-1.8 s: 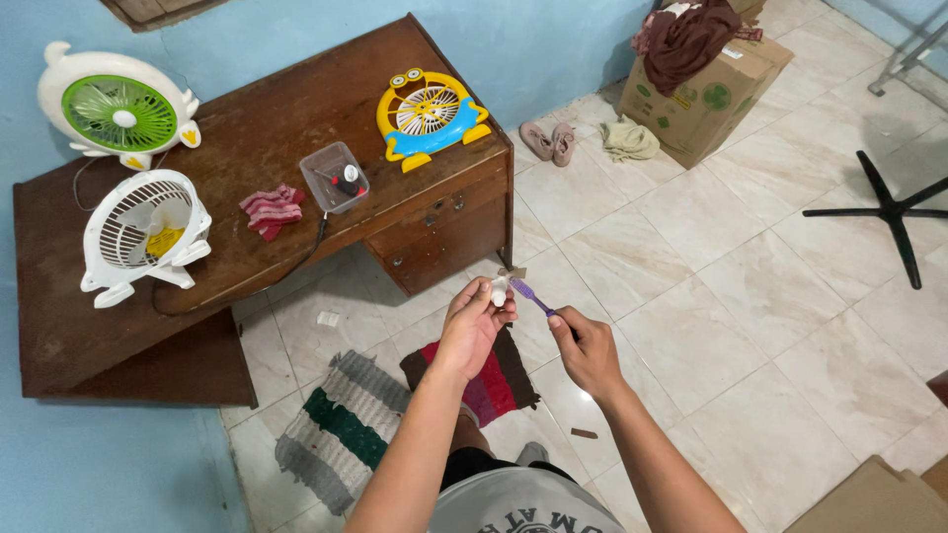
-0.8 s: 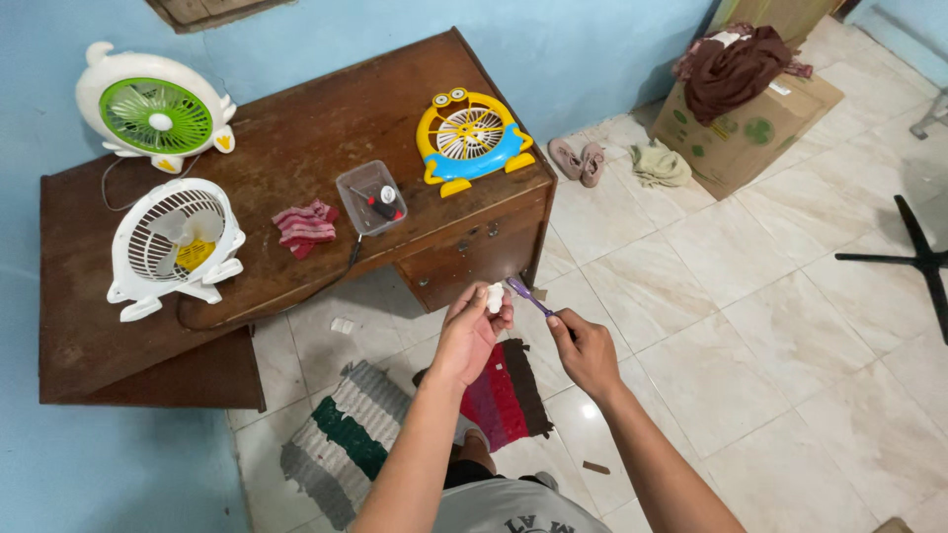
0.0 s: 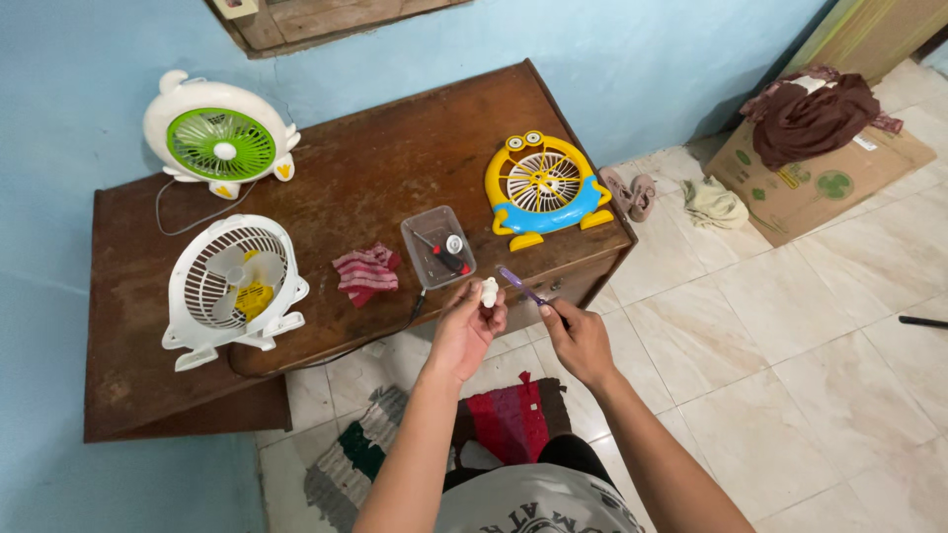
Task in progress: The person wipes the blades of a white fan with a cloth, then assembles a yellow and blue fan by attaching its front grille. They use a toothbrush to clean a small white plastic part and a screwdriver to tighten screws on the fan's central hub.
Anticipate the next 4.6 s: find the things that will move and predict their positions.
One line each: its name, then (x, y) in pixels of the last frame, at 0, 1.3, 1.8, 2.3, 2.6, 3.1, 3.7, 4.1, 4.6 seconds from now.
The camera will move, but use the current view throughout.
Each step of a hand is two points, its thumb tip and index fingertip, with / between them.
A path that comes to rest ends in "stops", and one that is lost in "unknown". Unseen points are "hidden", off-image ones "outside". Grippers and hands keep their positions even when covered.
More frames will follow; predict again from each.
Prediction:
purple toothbrush: (530, 295) (501, 289) (452, 301) (461, 276) (465, 243) (464, 228) (446, 275) (440, 255) (440, 255)
small white plastic part: (489, 292) (463, 281) (408, 310) (419, 278) (429, 243) (419, 231) (396, 254) (406, 243) (481, 209)
left hand: (476, 287)/(485, 294) (447, 271)/(459, 276) (399, 308)/(409, 314) (426, 281)/(410, 266) (431, 252)/(421, 234) (425, 237)/(411, 232) (405, 256)/(391, 254) (414, 246)/(412, 246) (477, 207)/(480, 217)
right hand: (543, 307)/(554, 324) (514, 302)/(525, 314) (466, 310)/(479, 317) (480, 279)/(492, 282) (486, 241)/(497, 245) (481, 226)/(493, 230) (439, 270)/(442, 263) (436, 252)/(432, 241) (481, 213)/(477, 193)

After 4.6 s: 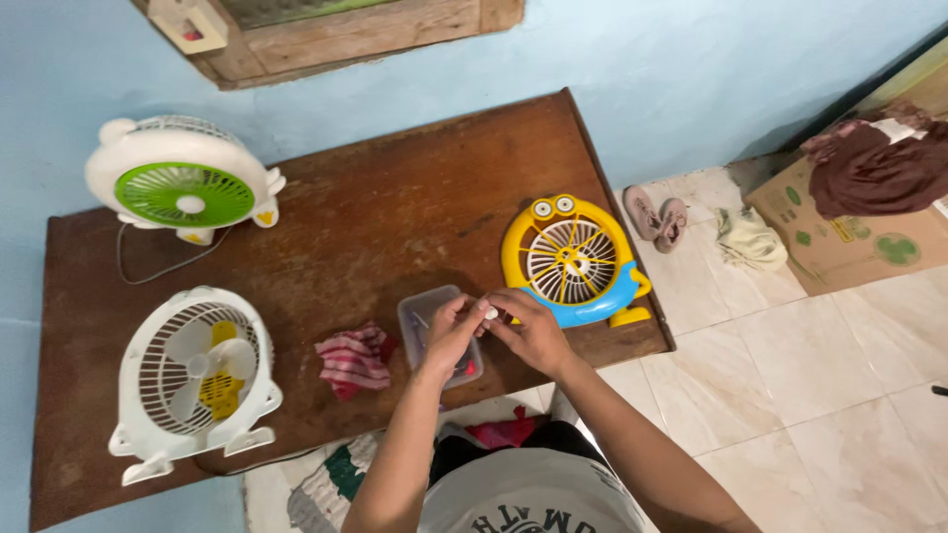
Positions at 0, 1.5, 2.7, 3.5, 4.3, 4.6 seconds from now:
small white plastic part: (490, 312) (569, 253) (542, 259) (538, 247) stops
red and black screwdriver: (439, 339) (439, 339) (439, 339) (448, 334) (493, 298) (502, 287)
left hand: (485, 303)/(488, 311) (564, 266)/(563, 248) (532, 270)/(529, 257) (439, 363)/(432, 346) (456, 332)/(455, 313) (457, 319)/(455, 316)
right hand: (489, 325)/(488, 300) (572, 259)/(568, 249) (543, 268)/(540, 251) (453, 355)/(453, 331) (502, 308)/(499, 299) (511, 291)/(506, 284)

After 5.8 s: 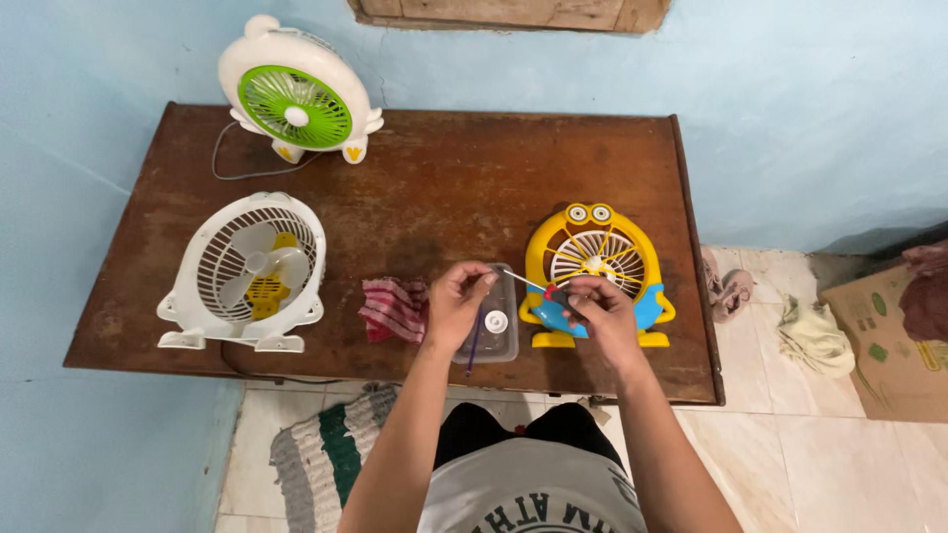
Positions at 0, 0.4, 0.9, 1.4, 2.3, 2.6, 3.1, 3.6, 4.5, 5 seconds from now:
red and black screwdriver: (552, 295) (552, 292) (573, 284) (614, 256) (647, 234) (635, 230) (628, 229) (622, 230) (618, 234) (618, 237)
tiny metal screw: (499, 269) (478, 282) (488, 275) (530, 272) hidden hidden hidden hidden hidden hidden
left hand: (492, 279)/(489, 271) (474, 288)/(474, 280) (488, 278)/(489, 270) (529, 279)/(531, 271) (584, 271)/(585, 259) (586, 271)/(590, 262) (587, 268)/(590, 261) (587, 266)/(589, 257) (628, 239)/(630, 220) (630, 241)/(631, 226)
right hand: (575, 298)/(573, 283) (572, 296)/(576, 287) (583, 291)/(590, 283) (622, 266)/(640, 241) (639, 236)/(656, 233) (619, 234)/(639, 229) (613, 237)/(632, 229) (606, 244)/(619, 227) (609, 250)/(612, 232) (604, 256)/(612, 240)

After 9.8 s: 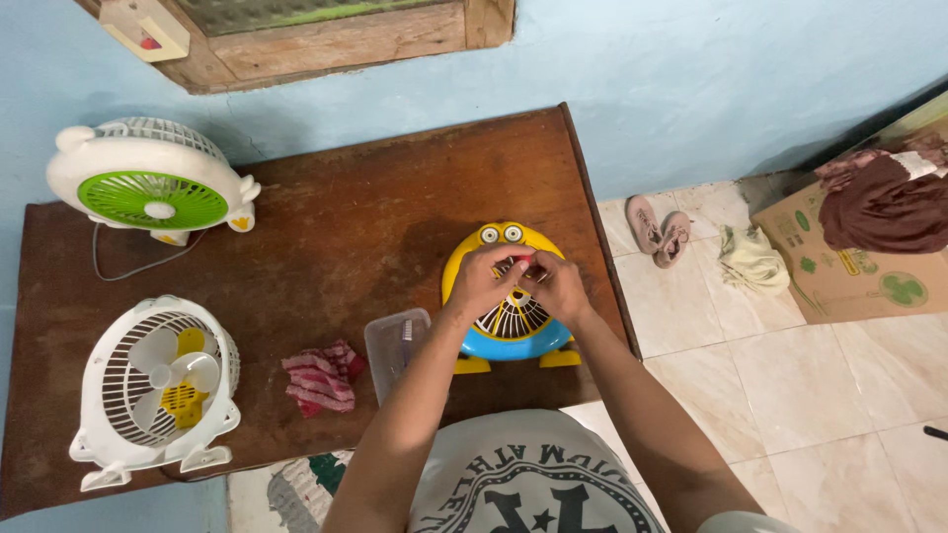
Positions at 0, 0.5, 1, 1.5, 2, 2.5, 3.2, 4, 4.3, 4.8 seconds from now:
red and black screwdriver: (524, 262) (526, 266) (528, 264) (517, 262) (520, 273) (519, 281) (552, 277) (364, 378) (367, 362) (363, 365)
left hand: (527, 265)/(530, 251) (521, 269)/(519, 250) (491, 307)/(504, 280) (490, 299)/(499, 274) (492, 300)/(501, 283) (492, 300)/(501, 285) (494, 301)/(497, 283) (357, 371)/(368, 355) (363, 355)/(374, 340) (361, 352)/(376, 339)
right hand: (519, 278)/(527, 266) (519, 280)/(521, 256) (513, 277)/(530, 257) (505, 270)/(526, 261) (511, 284)/(521, 264) (510, 287)/(524, 276) (543, 288)/(559, 268) (439, 371)/(434, 362) (434, 349)/(436, 346) (428, 338)/(425, 332)

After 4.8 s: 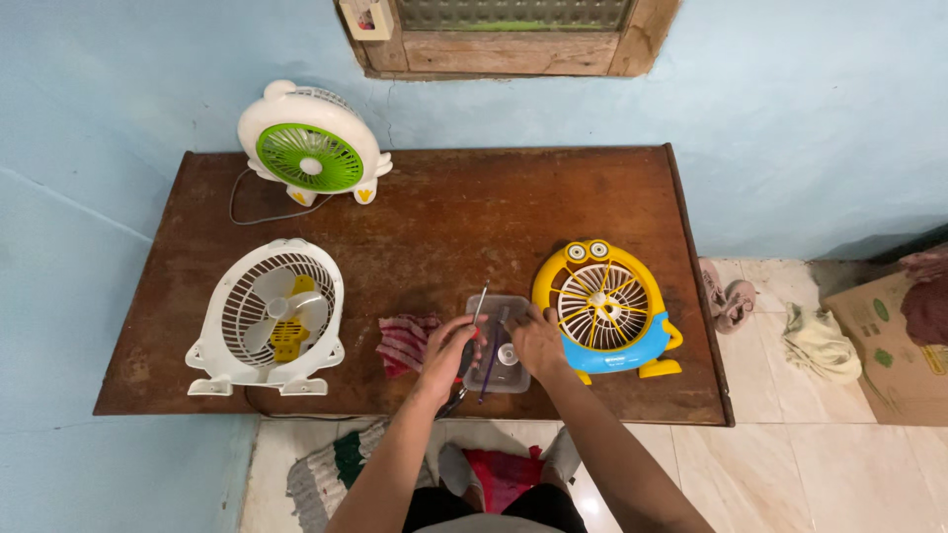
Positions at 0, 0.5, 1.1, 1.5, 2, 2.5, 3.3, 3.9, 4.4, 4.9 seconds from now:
red and black screwdriver: (470, 341) (467, 353) (501, 351) (513, 344) (551, 332) (575, 288) (583, 267) (584, 273) (587, 274) (601, 271)
tiny metal screw: hidden hidden (534, 315) (555, 310) (597, 307) (615, 290) hidden hidden hidden hidden
left hand: (471, 327)/(484, 319) (469, 342)/(482, 331) (502, 353)/(519, 350) (523, 344)/(534, 340) (570, 328)/(567, 321) (578, 294)/(562, 279) (600, 279)/(590, 261) (599, 282)/(590, 263) (601, 283)/(593, 264) (608, 281)/(617, 255)
right hand: (516, 335)/(513, 330) (510, 336)/(508, 331) (547, 317)/(542, 310) (566, 309)/(562, 302) (602, 308)/(602, 291) (630, 288)/(634, 280) (605, 301)/(605, 289) (606, 300)/(603, 289) (605, 302)/(602, 289) (598, 292)/(600, 281)

